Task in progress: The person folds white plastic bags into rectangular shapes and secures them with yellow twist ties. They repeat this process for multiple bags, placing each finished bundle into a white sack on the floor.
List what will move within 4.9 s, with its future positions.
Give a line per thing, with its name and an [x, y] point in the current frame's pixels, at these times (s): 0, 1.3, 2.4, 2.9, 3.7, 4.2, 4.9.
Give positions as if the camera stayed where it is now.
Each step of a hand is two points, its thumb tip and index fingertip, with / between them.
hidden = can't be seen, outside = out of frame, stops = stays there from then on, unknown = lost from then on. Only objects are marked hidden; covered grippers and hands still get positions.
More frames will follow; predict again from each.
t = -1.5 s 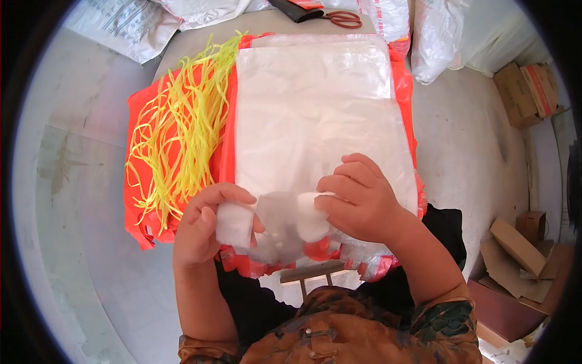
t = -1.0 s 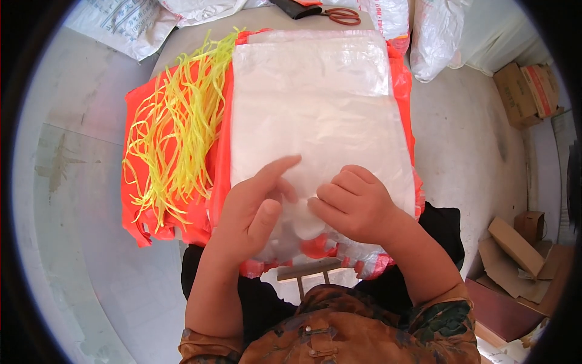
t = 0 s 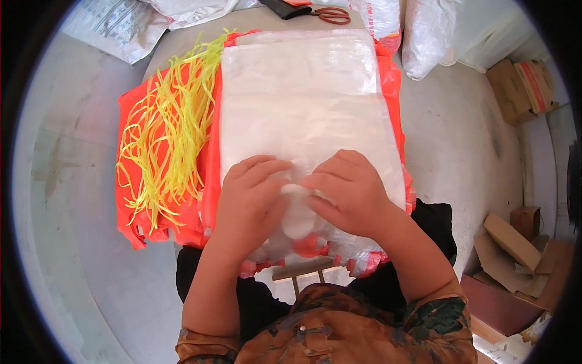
folded white plastic bags: [305, 150] [314, 150] [306, 154] [308, 142] [305, 148] [303, 146] [295, 136]
left hand: [279, 198]/[289, 180] [283, 188]/[287, 176] [289, 206]/[296, 194] [286, 209]/[299, 194] [294, 192]/[295, 177] [282, 195]/[290, 176] [236, 180]/[227, 144]
right hand: [315, 194]/[309, 183] [379, 223]/[347, 215] [345, 157]/[335, 124] [321, 171]/[311, 146] [320, 208]/[318, 208] [321, 194]/[309, 180] [332, 157]/[320, 149]

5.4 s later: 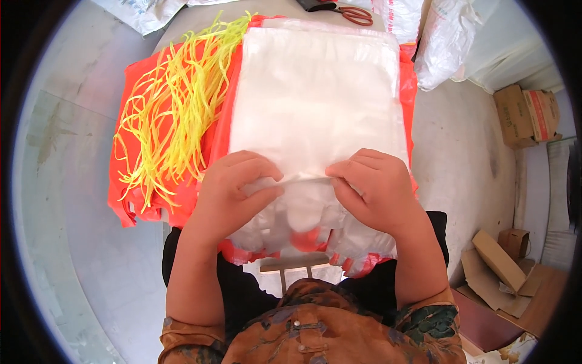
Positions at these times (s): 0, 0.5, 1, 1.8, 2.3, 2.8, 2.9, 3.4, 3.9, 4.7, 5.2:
folded white plastic bags: [316, 141] [315, 142] [315, 144] [318, 142] [316, 145] [316, 145] [316, 146] [316, 147] [315, 147] [315, 152] [317, 162]
left hand: [273, 194]/[275, 175] [273, 182]/[273, 176] [271, 165]/[266, 167] [259, 157]/[252, 142] [254, 156]/[250, 138] [252, 157]/[246, 140] [252, 157]/[246, 140] [255, 158]/[246, 142] [287, 194]/[297, 165] [263, 191]/[284, 167] [252, 174]/[263, 168]
right hand: [340, 179]/[333, 172] [340, 176]/[334, 168] [374, 174]/[371, 138] [371, 157]/[369, 140] [370, 153]/[369, 140] [370, 152]/[368, 142] [370, 152]/[368, 142] [368, 154]/[368, 146] [343, 196]/[333, 174] [360, 183]/[342, 168] [379, 187]/[372, 145]

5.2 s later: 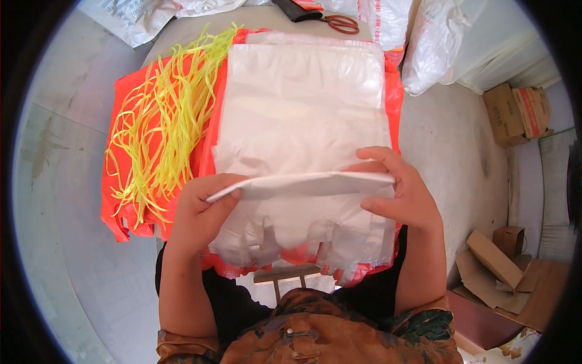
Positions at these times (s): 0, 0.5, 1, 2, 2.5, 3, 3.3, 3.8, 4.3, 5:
folded white plastic bags: [302, 178] [302, 158] [299, 162] [298, 168] [299, 167] [299, 167] [300, 167] [294, 164] [285, 169] [291, 169]
left hand: [239, 192]/[250, 185] [238, 176]/[219, 136] [232, 168]/[216, 136] [272, 191]/[278, 155] [281, 198]/[276, 149] [264, 197]/[289, 166] [270, 194]/[289, 164] [262, 187]/[271, 162] [272, 185]/[261, 155] [273, 195]/[272, 153]
right hand: [365, 200]/[358, 159] [362, 157]/[361, 141] [361, 154]/[372, 123] [289, 218]/[288, 161] [313, 198]/[315, 147] [330, 192]/[310, 159] [337, 188]/[311, 159] [362, 154]/[384, 113] [328, 168]/[335, 125] [321, 179]/[321, 145]

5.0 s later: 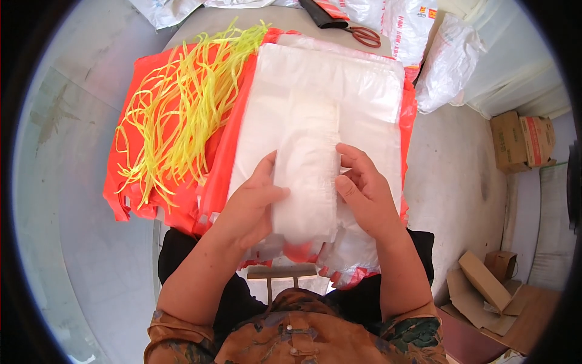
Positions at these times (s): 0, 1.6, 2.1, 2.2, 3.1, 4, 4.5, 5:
folded white plastic bags: [307, 168] [325, 171] [340, 167] [340, 167] [353, 166] [330, 178] [339, 171] [357, 173]
yellow twist tie: hidden hidden hidden hidden [267, 150] [282, 154] [293, 157] [320, 165]
left hand: [288, 190]/[289, 151] [301, 206]/[294, 158] [188, 151]/[179, 154] [192, 154]/[182, 159] [292, 177]/[289, 185] [312, 179]/[322, 167] [269, 150]/[283, 148] [274, 152]/[284, 149]
right hand: [335, 180]/[337, 149] [348, 183]/[342, 150] [350, 177]/[347, 152] [350, 176]/[347, 152] [393, 160]/[357, 136] [365, 180]/[345, 158] [361, 175]/[358, 149] [397, 168]/[393, 152]

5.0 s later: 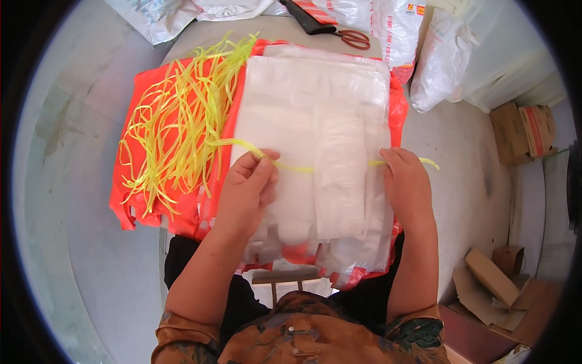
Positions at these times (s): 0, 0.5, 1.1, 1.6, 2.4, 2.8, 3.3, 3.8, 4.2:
yellow twist tie: [311, 169] [334, 164] [355, 165] [351, 170] [354, 172] [348, 172] [353, 172] [332, 166] [330, 163]
left hand: [266, 158]/[276, 155] [284, 148]/[292, 150] [314, 161]/[317, 158] [305, 155]/[308, 153] [314, 162]/[318, 159] [306, 158]/[310, 154] [313, 167]/[320, 159] [322, 176]/[325, 167] [321, 179]/[321, 168]
right hand: [390, 167]/[385, 151] [418, 166]/[416, 168] [400, 180]/[392, 184] [395, 155]/[381, 145] [399, 147]/[395, 128] [384, 148]/[378, 125] [390, 153]/[379, 130] [342, 172]/[340, 164] [338, 182]/[328, 165]

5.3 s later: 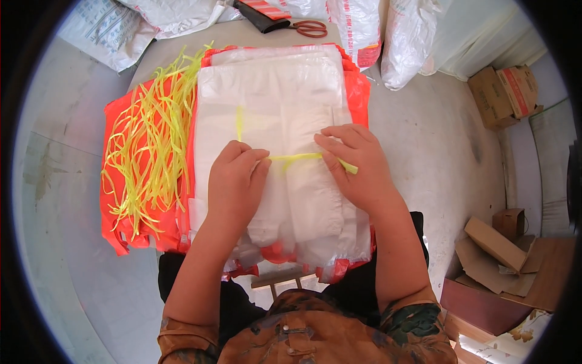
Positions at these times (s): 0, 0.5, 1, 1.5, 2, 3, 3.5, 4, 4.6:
left hand: [265, 164]/[264, 158] [259, 166]/[248, 173] [263, 166]/[259, 159] [265, 169]/[266, 164] [283, 182]/[294, 165] [275, 180]/[282, 168] [274, 183]/[278, 168] [277, 180]/[286, 151] [282, 174]/[280, 168]
right hand: [328, 153]/[320, 140] [336, 154]/[330, 140] [331, 159]/[342, 160] [329, 160]/[342, 161] [330, 157]/[343, 160] [296, 163]/[297, 155] [289, 168]/[293, 162] [292, 175]/[289, 167] [294, 173]/[296, 161]

